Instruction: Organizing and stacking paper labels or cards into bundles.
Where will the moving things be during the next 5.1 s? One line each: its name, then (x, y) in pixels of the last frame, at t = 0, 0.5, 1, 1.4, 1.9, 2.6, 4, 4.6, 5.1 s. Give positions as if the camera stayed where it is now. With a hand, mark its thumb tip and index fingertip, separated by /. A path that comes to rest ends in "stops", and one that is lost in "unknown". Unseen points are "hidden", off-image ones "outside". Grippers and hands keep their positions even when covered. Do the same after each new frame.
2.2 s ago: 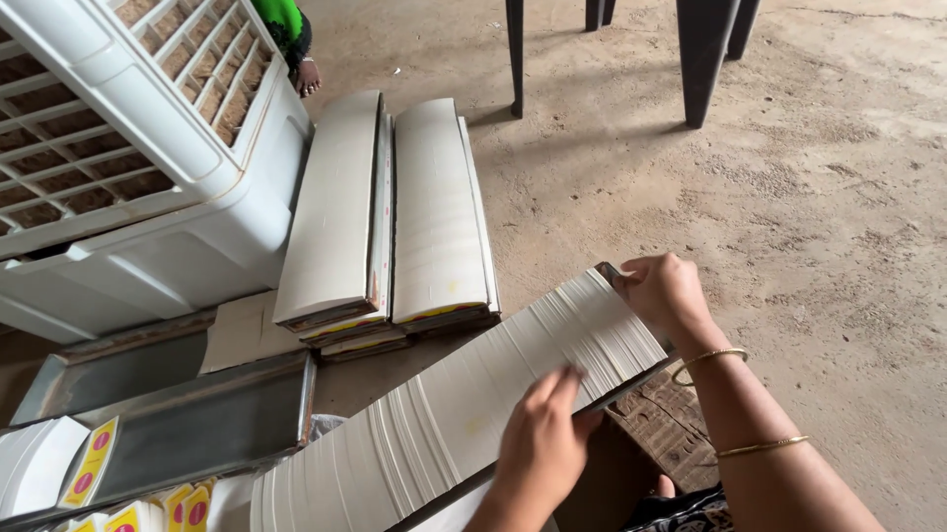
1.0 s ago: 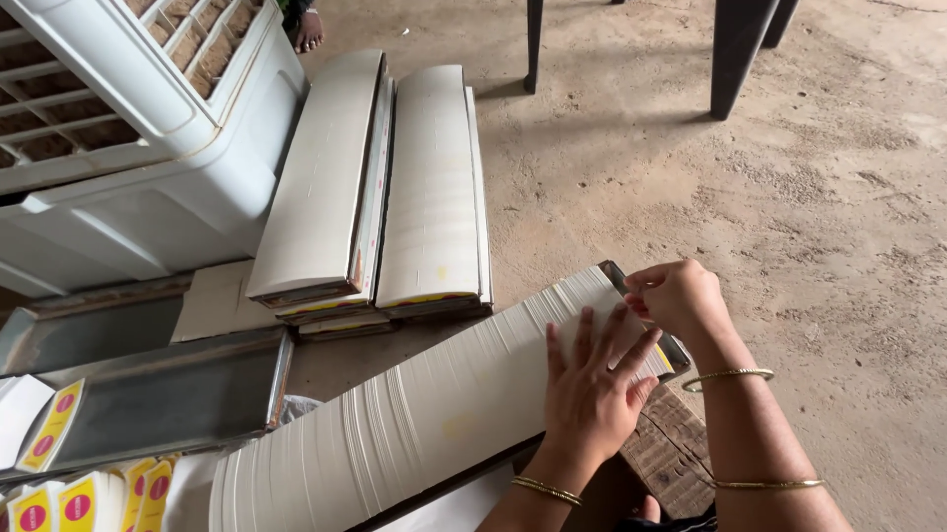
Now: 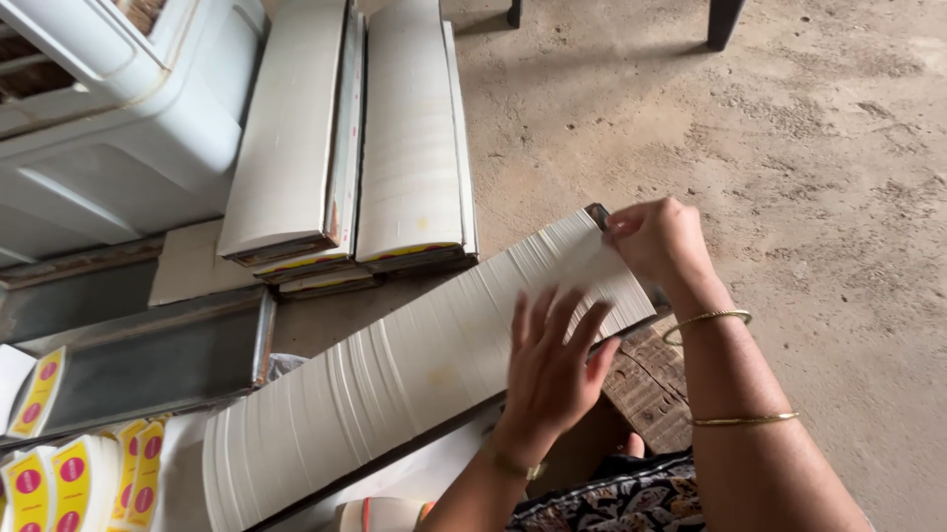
long metal tray packed with white-edged cards: (432, 362) (435, 361) (435, 369) (424, 384) stops
left hand: (610, 347)/(604, 309) (435, 448)/(450, 417) (450, 445)/(445, 442) (455, 441)/(448, 435) (653, 362)/(645, 326) (667, 358)/(645, 313) (620, 364)/(625, 313) (615, 394)/(637, 354) (601, 409)/(623, 364)
right hand: (609, 238)/(611, 220) (626, 232)/(612, 234) (633, 274)/(604, 255) (613, 271)/(600, 259) (613, 274)/(606, 264) (611, 273)/(597, 258) (604, 305)/(578, 260) (610, 306)/(595, 281) (608, 321)/(597, 309)

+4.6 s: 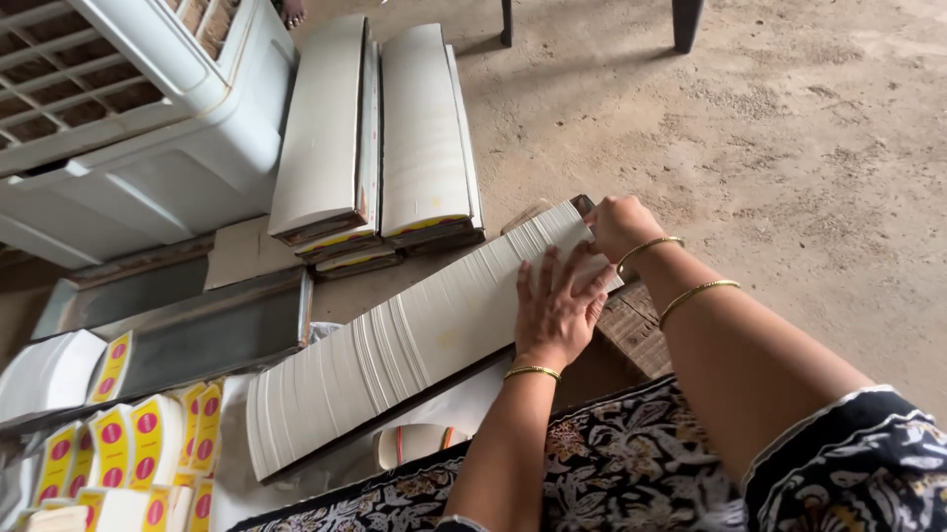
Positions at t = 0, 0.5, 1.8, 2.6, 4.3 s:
cream paper bundle with red rubber bands: (419, 445) (419, 445) (460, 449) (341, 317) (361, 291)
left hand: (603, 296)/(617, 263) (593, 309)/(606, 270) (454, 468)/(452, 439) (379, 306)/(373, 273) (310, 377)/(297, 372)
right hand: (596, 242)/(584, 226) (598, 265)/(588, 259) (621, 239)/(601, 230) (617, 212)/(608, 206) (478, 289)/(465, 282)

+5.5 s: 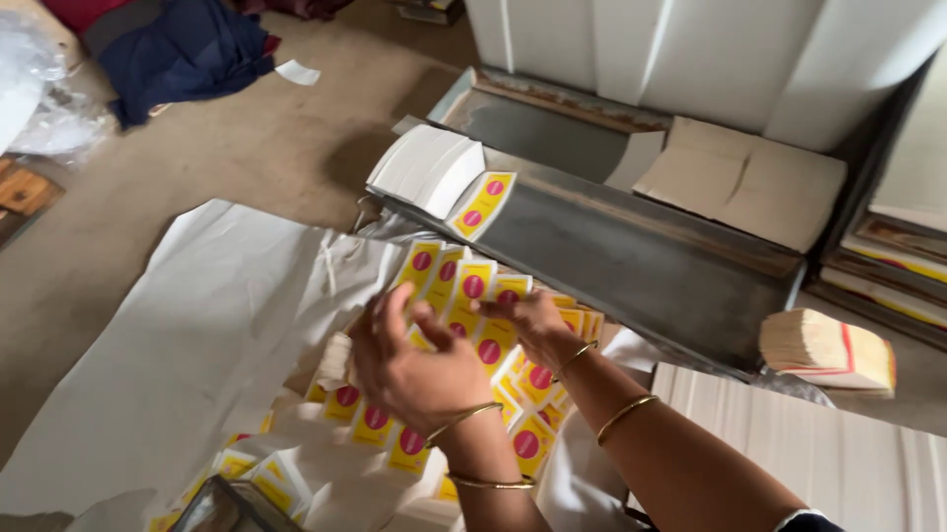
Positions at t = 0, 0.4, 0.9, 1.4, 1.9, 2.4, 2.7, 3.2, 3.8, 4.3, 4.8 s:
bunch of yellow and pink labels: (491, 332) (465, 306) (461, 311) (764, 431) outside hidden hidden outside outside outside outside
left hand: (477, 182)/(463, 168) (442, 289)/(418, 273) (430, 292)/(387, 276) (689, 330)/(634, 288) outside unknown
right hand: (505, 215)/(498, 206) (468, 311)/(467, 297) (476, 308)/(479, 299) (775, 401)/(758, 393) outside unknown

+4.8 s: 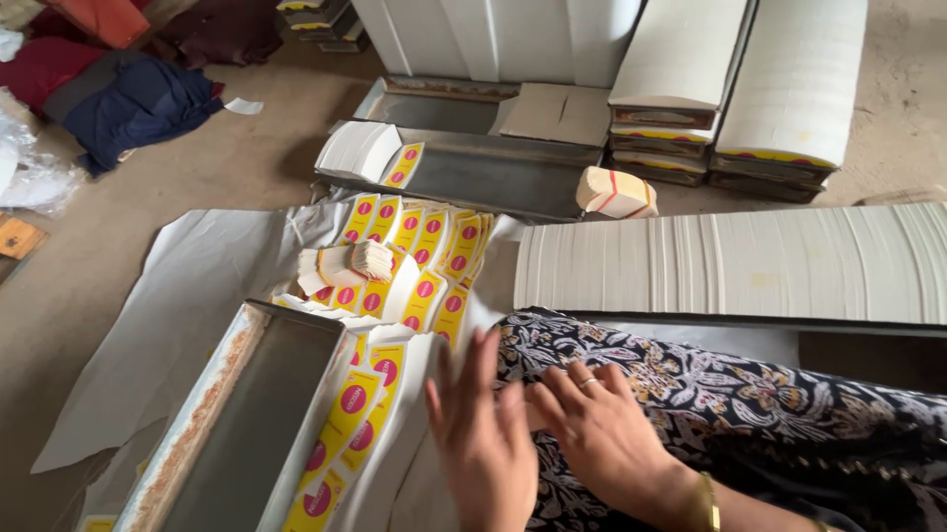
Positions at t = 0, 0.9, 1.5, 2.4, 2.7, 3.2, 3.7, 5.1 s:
bunch of yellow and pink labels: (533, 411) (543, 397) (579, 370) outside outside outside outside outside
left hand: (502, 378)/(466, 330) (540, 369)/(518, 342) (545, 381)/(558, 350) (695, 335)/(693, 305) (693, 344)/(686, 318) (677, 355)/(674, 333) (901, 250)/(916, 222) outside
right hand: (565, 425)/(537, 386) (589, 414)/(565, 379) (605, 399)/(592, 348) outside outside outside outside outside

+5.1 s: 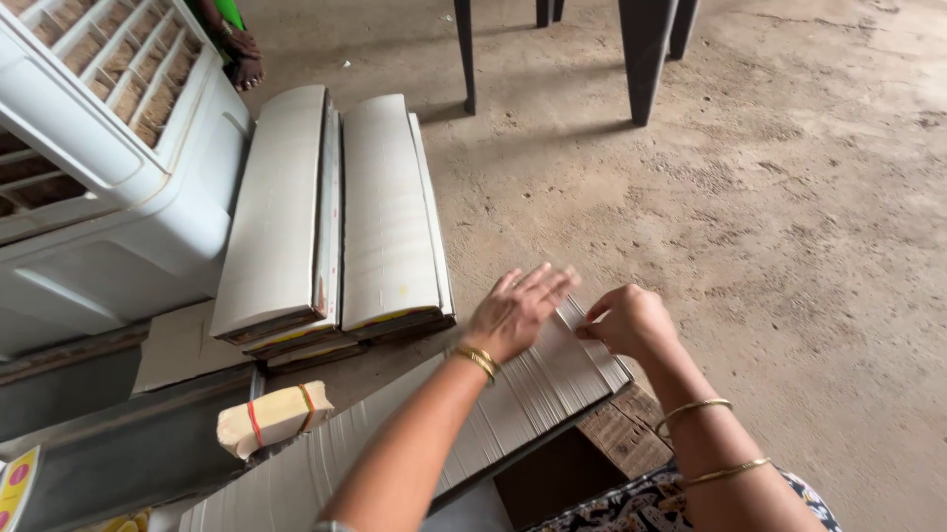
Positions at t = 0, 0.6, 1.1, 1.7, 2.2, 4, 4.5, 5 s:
left hand: (540, 309)/(584, 296) (620, 402)/(575, 318) (622, 394)/(579, 328) (622, 387)/(570, 328) (613, 378)/(565, 320) (268, 525)/(246, 504) outside (76, 522)/(85, 516)
right hand: (578, 340)/(595, 322) (580, 309)/(593, 306) (582, 306)/(594, 308) (602, 310)/(594, 313) (594, 330)/(588, 317) unknown

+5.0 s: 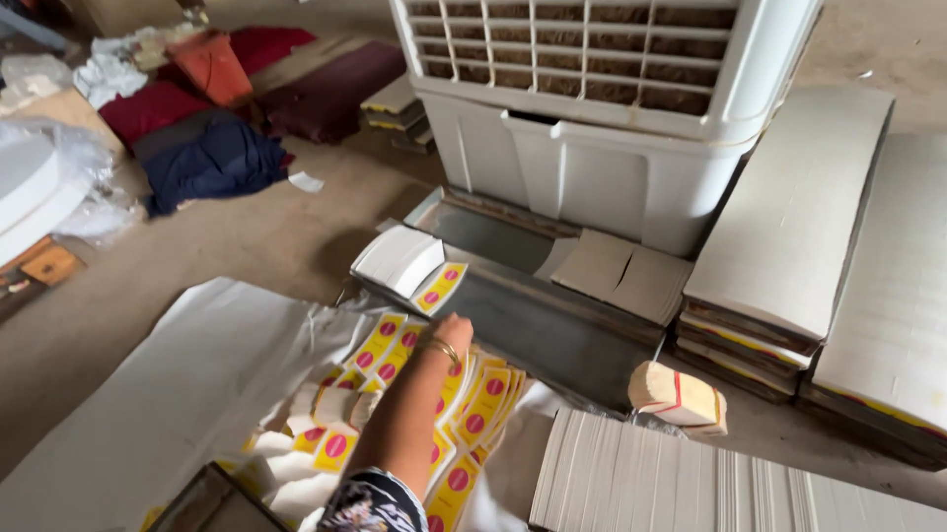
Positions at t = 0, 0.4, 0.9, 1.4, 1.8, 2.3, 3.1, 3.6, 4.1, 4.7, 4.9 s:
stack of yellow and pink labels: hidden (470, 382) (439, 359) (429, 365) (426, 365) (563, 435) outside outside outside outside outside
stack of yellow and pink labels: hidden hidden (462, 371) (454, 368) (452, 369) (614, 452) outside outside outside stops
left hand: (466, 341)/(467, 339) (468, 352)/(477, 349) (426, 333)/(441, 313) (408, 362)/(412, 359) (404, 364)/(415, 359) (521, 378)/(528, 389) outside outside outside outside outside

